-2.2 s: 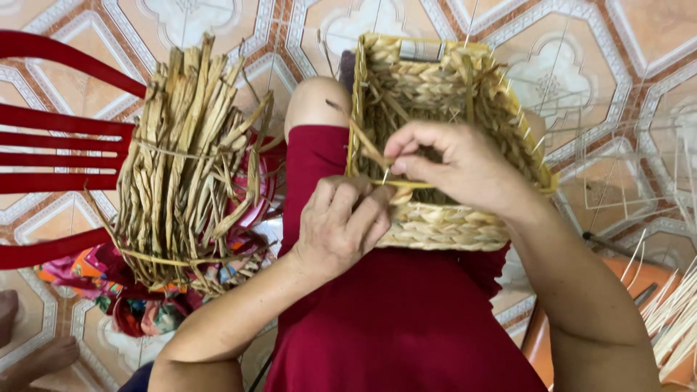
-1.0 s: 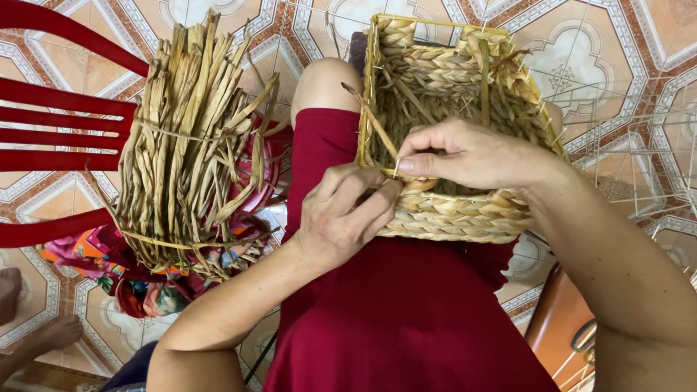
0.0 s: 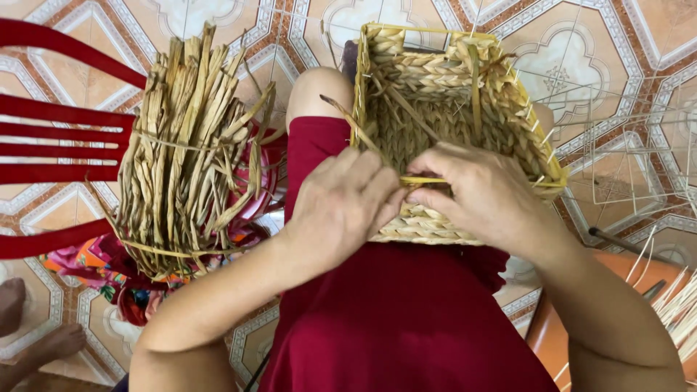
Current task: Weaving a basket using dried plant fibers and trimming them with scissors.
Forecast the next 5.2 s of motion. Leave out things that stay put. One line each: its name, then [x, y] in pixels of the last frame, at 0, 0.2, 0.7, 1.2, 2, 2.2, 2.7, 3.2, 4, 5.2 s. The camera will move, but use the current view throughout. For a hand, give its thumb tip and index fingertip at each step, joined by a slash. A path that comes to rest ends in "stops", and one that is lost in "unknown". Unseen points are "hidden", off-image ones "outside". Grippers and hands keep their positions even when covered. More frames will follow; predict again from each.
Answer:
woven rectangular basket: [446, 133] [447, 134] [448, 135] [443, 140] [438, 144] [437, 145] [444, 147] [443, 145] [433, 143] [435, 136]
left hand: [399, 195]/[386, 188] [391, 195]/[374, 198] [390, 203]/[371, 202] [372, 187]/[370, 176] [352, 186]/[357, 175] [351, 186]/[363, 177] [361, 184]/[373, 175] [364, 177]/[368, 167] [360, 175]/[370, 172] [362, 147]/[355, 136]
right hand: [412, 197]/[418, 178] [408, 199]/[414, 182] [404, 198]/[409, 172] [417, 198]/[415, 189] [381, 190]/[386, 189] [378, 194]/[384, 191] [396, 218]/[381, 192] [391, 214]/[379, 186] [373, 188]/[374, 183] [375, 166]/[383, 163]

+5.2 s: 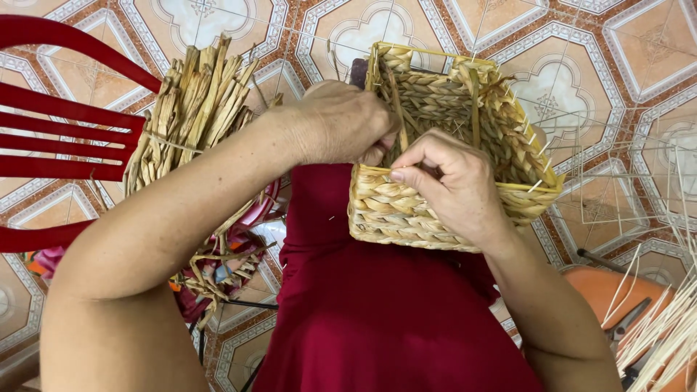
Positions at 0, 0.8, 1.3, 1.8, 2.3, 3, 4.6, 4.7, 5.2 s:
woven rectangular basket: [449, 147] [449, 162] [449, 168] [456, 162] [456, 169] [458, 169] [468, 179] [465, 182] [452, 181]
metal scissors: [617, 331] [617, 331] [617, 331] [617, 331] [617, 331] [617, 331] [664, 338] [573, 282] [447, 221]
left hand: [378, 156]/[371, 146] [386, 196]/[377, 180] [381, 205]/[387, 189] [367, 196]/[360, 169] [395, 208]/[393, 181] [382, 191]/[378, 172] [378, 185]/[383, 175] [384, 185]/[389, 174] [409, 204]/[403, 191]
right hand: [392, 174]/[400, 171] [386, 182]/[391, 181] [436, 200]/[442, 187] [454, 203]/[458, 186] [463, 204]/[463, 190] [696, 389]/[696, 384] [597, 327]/[638, 281] [556, 314]/[586, 258] [469, 260]/[460, 205]

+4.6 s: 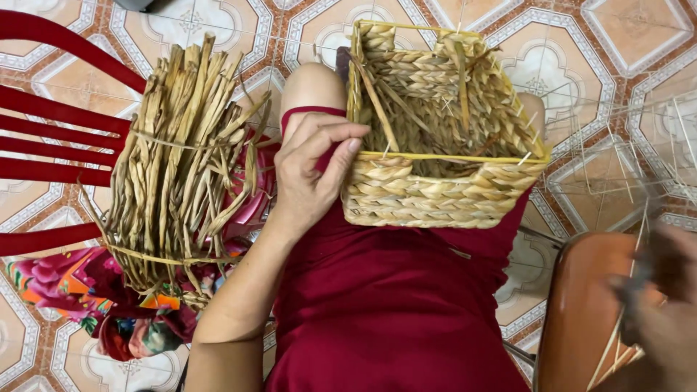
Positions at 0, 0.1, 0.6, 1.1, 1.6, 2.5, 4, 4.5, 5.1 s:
woven rectangular basket: [441, 128] [438, 131] [425, 131] [426, 130] [428, 129] [427, 127] [429, 136] [434, 138] [434, 148]
metal scissors: [643, 261] [551, 218] [428, 172] [427, 172] [427, 172] [441, 169] [352, 226] [349, 226] [346, 218]
left hand: [355, 140]/[358, 128] [360, 138]/[363, 126] [385, 153]/[378, 142] [387, 148]/[376, 139] [387, 148]/[379, 141] [318, 105]/[314, 88] [367, 172]/[376, 157] [361, 164]/[374, 160] [368, 167]/[377, 163]
right hand: [584, 273]/[618, 221] [542, 261]/[564, 203] [451, 213]/[438, 160] [448, 213]/[431, 158] [448, 220]/[440, 159] [453, 209]/[450, 169] [383, 220]/[363, 198] stops

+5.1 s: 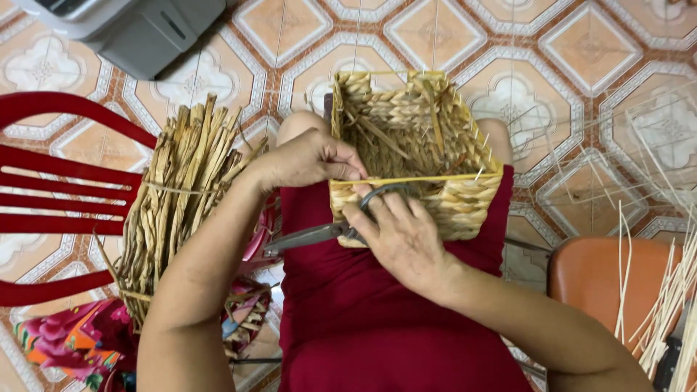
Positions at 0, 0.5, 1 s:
metal scissors: [341, 229] [348, 224] [522, 174]
left hand: [357, 180]/[366, 177] [356, 177]/[363, 168] [306, 180]/[310, 164]
right hand: [371, 225]/[352, 204] [380, 230]/[360, 201] [492, 196]/[513, 170]

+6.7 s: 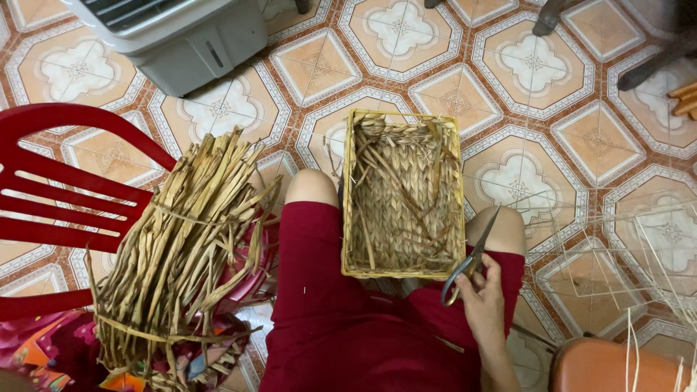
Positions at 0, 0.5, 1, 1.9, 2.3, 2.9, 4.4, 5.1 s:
woven rectangular basket: [403, 196] [403, 196] [403, 196] [403, 196] [403, 196] [418, 185] [418, 182] [410, 185]
metal scissors: [476, 255] [477, 256] [479, 257] [475, 246] [472, 247] [507, 259] [515, 248] [523, 267]
right hand: [461, 274]/[476, 257] [462, 276]/[476, 259] [463, 277]/[477, 260] [460, 267]/[476, 250] [459, 267]/[477, 249] [491, 273]/[509, 256] [501, 261]/[514, 249] [508, 271]/[517, 259]

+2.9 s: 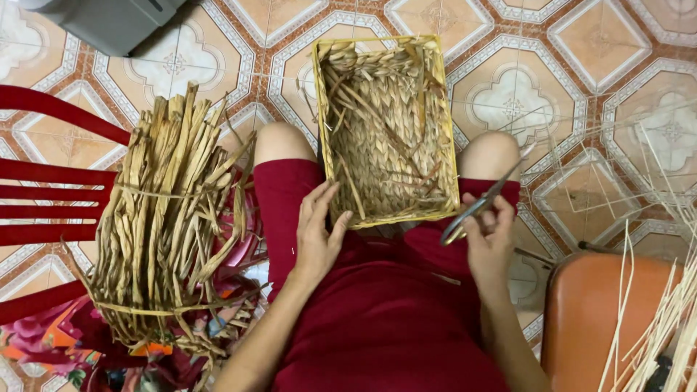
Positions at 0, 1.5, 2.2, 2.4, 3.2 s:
woven rectangular basket: [386, 133] [388, 130] [381, 134] [388, 142] [404, 138]
metal scissors: [487, 198] [496, 186] [504, 204] [490, 201] [519, 79]
left hand: [348, 213]/[335, 183] [347, 183]/[327, 146] [285, 79]/[280, 57] [312, 72]/[311, 63] [310, 154]/[308, 155]
right hand: [470, 216]/[488, 195] [481, 201]/[494, 187] [488, 210]/[498, 197] [477, 206]/[488, 193] [499, 92]/[517, 82]

